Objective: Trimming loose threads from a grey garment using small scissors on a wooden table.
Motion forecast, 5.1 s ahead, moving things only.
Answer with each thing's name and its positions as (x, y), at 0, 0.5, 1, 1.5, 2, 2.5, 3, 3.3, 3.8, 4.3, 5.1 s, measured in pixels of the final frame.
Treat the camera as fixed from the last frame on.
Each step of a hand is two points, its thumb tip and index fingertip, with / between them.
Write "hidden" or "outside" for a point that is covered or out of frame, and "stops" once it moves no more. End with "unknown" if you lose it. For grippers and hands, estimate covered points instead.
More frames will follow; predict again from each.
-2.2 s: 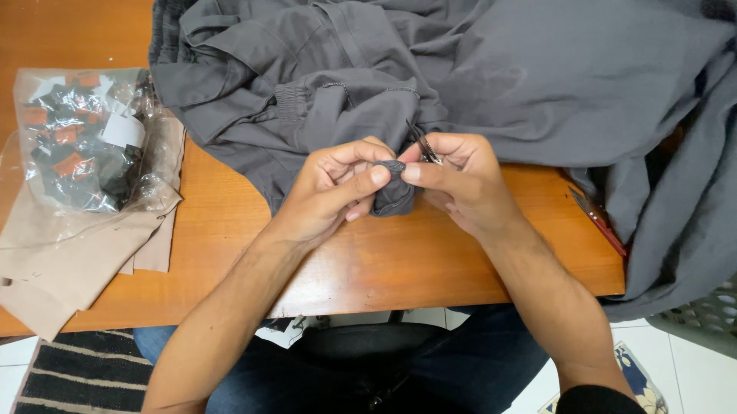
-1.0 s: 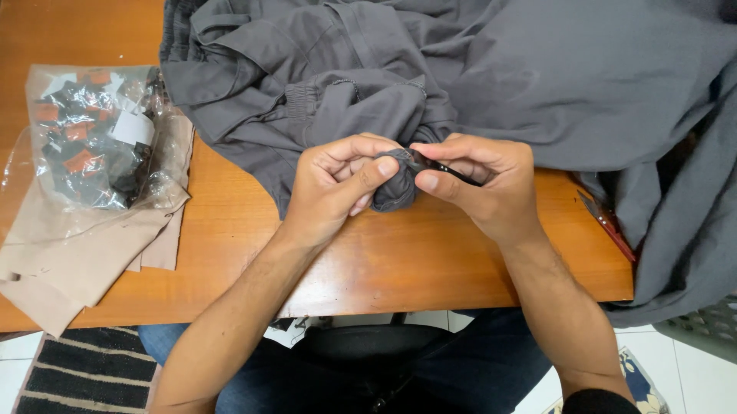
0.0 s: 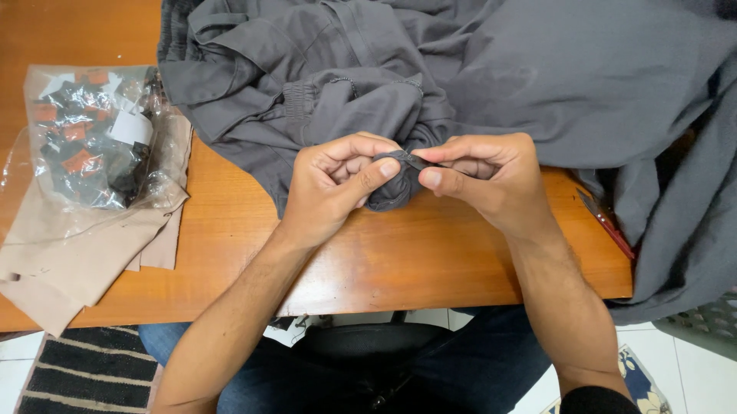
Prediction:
small thread snips: (443, 168) (445, 167) (451, 169) (448, 169) (449, 170) (448, 171) (447, 173) (448, 172) (465, 159) (488, 152) (468, 174)
left hand: (396, 165)/(401, 154) (396, 165)/(401, 154) (399, 169)/(404, 157) (401, 170)/(404, 159) (400, 172)/(403, 161) (400, 173)/(403, 162) (402, 173)/(404, 162) (401, 173)/(404, 162) (402, 177)/(405, 165) (406, 179)/(409, 167) (406, 177)/(414, 170)
right hand: (422, 176)/(422, 156) (426, 174)/(426, 156) (430, 180)/(427, 159) (425, 182)/(425, 163) (431, 182)/(428, 166) (430, 184)/(429, 166) (432, 185)/(432, 168) (430, 182)/(430, 167) (428, 181)/(432, 155) (450, 167)/(453, 160) (435, 189)/(442, 165)

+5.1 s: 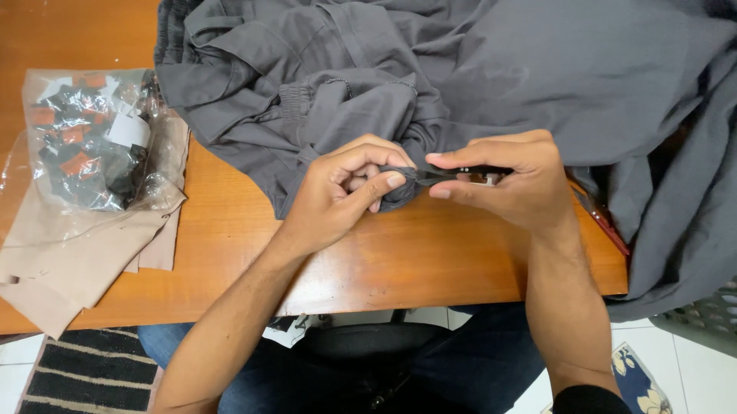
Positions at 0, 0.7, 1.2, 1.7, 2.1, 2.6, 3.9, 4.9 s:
small thread snips: (461, 173) (459, 179) (459, 180) (460, 182) (477, 161) (468, 163) (477, 116) (521, 123)
left hand: (400, 176)/(408, 169) (403, 185)/(411, 176) (403, 185)/(413, 179) (407, 187)/(414, 181) (404, 183)/(412, 176) (400, 177)/(407, 168) (396, 166)/(404, 155) (362, 152)/(360, 142)
right hand: (429, 187)/(435, 164) (429, 185)/(431, 175) (428, 189)/(431, 177) (428, 190)/(433, 181) (448, 178)/(445, 143) (423, 166)/(427, 165) (450, 123)/(445, 129) (484, 120)/(484, 111)

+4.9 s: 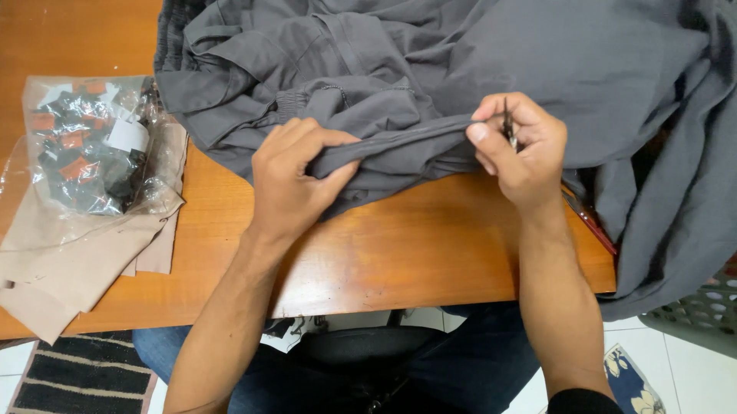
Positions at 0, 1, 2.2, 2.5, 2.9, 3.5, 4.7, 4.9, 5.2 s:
grey trousers: (446, 101) (457, 103) (469, 113) (471, 120) (469, 136) (457, 129) (447, 137) stops
small thread snips: (509, 127) (556, 82) (586, 79) (571, 103) (553, 202) (492, 202) (437, 236) (449, 222) (491, 192)
left hand: (358, 154)/(356, 145) (337, 152)/(328, 144) (350, 183)/(355, 145) (342, 188)/(343, 141) (356, 294)/(357, 270) (355, 210)/(360, 191) (384, 253)/(390, 214) (371, 229)/(379, 201) (339, 187)/(355, 170)
right hand: (474, 124)/(474, 116) (523, 81)/(521, 77) (550, 93)/(547, 92) (542, 123)/(541, 122) (520, 212)/(516, 207) (435, 215)/(452, 191) (395, 232)/(398, 222) (399, 216)/(404, 204) (437, 184)/(449, 176)

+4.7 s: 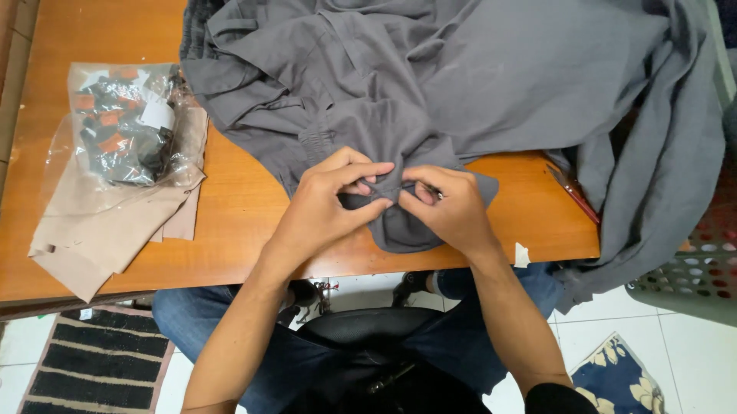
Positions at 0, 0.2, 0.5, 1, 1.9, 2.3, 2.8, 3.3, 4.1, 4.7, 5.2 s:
grey trousers: (440, 101) (440, 99) (443, 98) (447, 92) (441, 68) (431, 69) stops
small thread snips: (433, 192) (443, 176) (479, 150) (493, 134) (467, 119) (442, 133) (433, 133) (432, 135) (431, 136) (435, 138) (428, 142)
left hand: (387, 203)/(392, 167) (376, 183)/(382, 156) (348, 145)/(362, 128) (378, 121)/(388, 119) (401, 136)/(405, 126) (399, 143)/(403, 132) (400, 142)/(406, 130) (400, 147)/(407, 133) stops
right hand: (397, 191)/(399, 180) (400, 173)/(404, 161) (433, 145)/(442, 137) (435, 159)/(439, 117) (420, 142)/(424, 111) (425, 131)/(426, 118) (424, 114)/(423, 121) (416, 123)/(420, 135) (421, 121)/(422, 131) (426, 124)/(424, 128) (416, 132)/(417, 137)

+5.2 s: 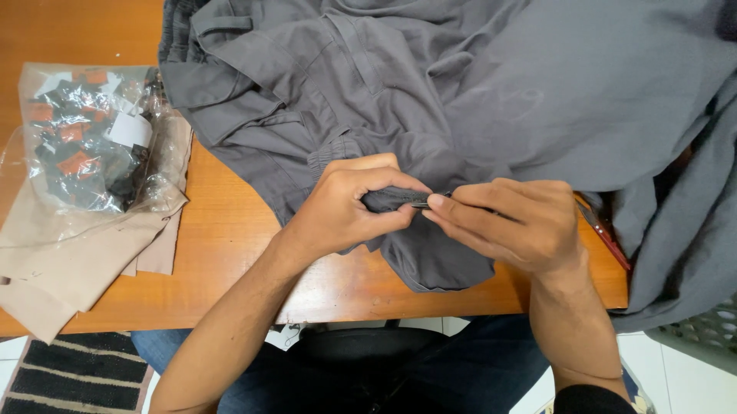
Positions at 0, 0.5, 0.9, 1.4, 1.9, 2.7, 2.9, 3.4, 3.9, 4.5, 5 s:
grey trousers: (457, 115) (454, 115) (455, 115) (464, 118) (473, 117) (488, 128) (491, 133) (492, 119) (481, 133) (504, 146) (482, 142)
small thread snips: (454, 206) (451, 201) (451, 200) (512, 182) (490, 186) (529, 158) (571, 149) (573, 129) (485, 245) (673, 275) (540, 233)
left hand: (413, 204)/(428, 191) (416, 200)/(428, 190) (417, 203)/(427, 191) (421, 198)/(428, 187) (386, 170)/(397, 163) (369, 157)/(384, 149) (398, 212)/(405, 213) (351, 187)/(360, 189) (401, 281)/(389, 183) (346, 233)/(336, 248) (426, 281)/(433, 258)
right hand: (438, 190)/(441, 200) (437, 191)/(441, 199) (438, 186)/(443, 197) (467, 213)/(482, 169) (463, 164)/(473, 178) (491, 167)/(489, 170) (534, 147)/(528, 166) (556, 111)/(539, 158) (448, 266)/(466, 254) (616, 296)/(641, 291) (516, 225)/(541, 238)

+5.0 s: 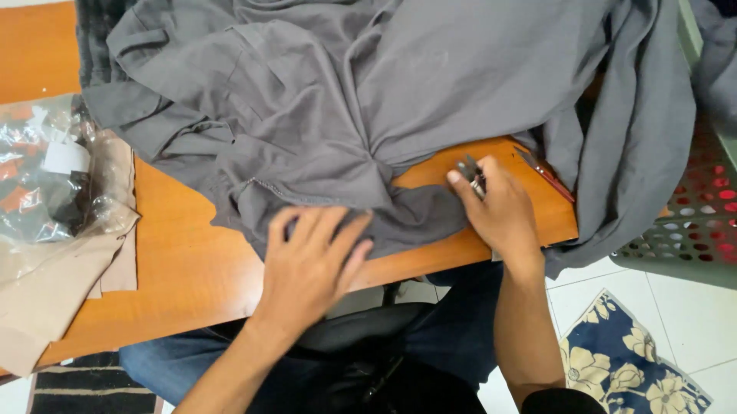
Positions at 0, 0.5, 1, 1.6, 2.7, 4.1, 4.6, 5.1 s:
grey trousers: (386, 101) (381, 112) (382, 115) (385, 117) (382, 119) (377, 72) (346, 74) (346, 76)
small thread snips: (474, 181) (495, 175) (495, 175) (495, 175) (499, 174) (353, 105) (357, 151) (354, 154)
left hand: (364, 242)/(366, 219) (319, 244)/(331, 176) (318, 250)/(321, 181) (399, 260)/(397, 244) (394, 248)/(396, 238) (325, 135)/(323, 132) (330, 170)/(338, 161) (329, 171)/(342, 161)
right hand: (449, 177)/(476, 185) (482, 170)/(495, 151) (433, 248)/(431, 232) (411, 248)/(409, 240) (491, 185)/(509, 178) (330, 114)/(330, 92) (361, 149)/(356, 137) (364, 146)/(354, 141)

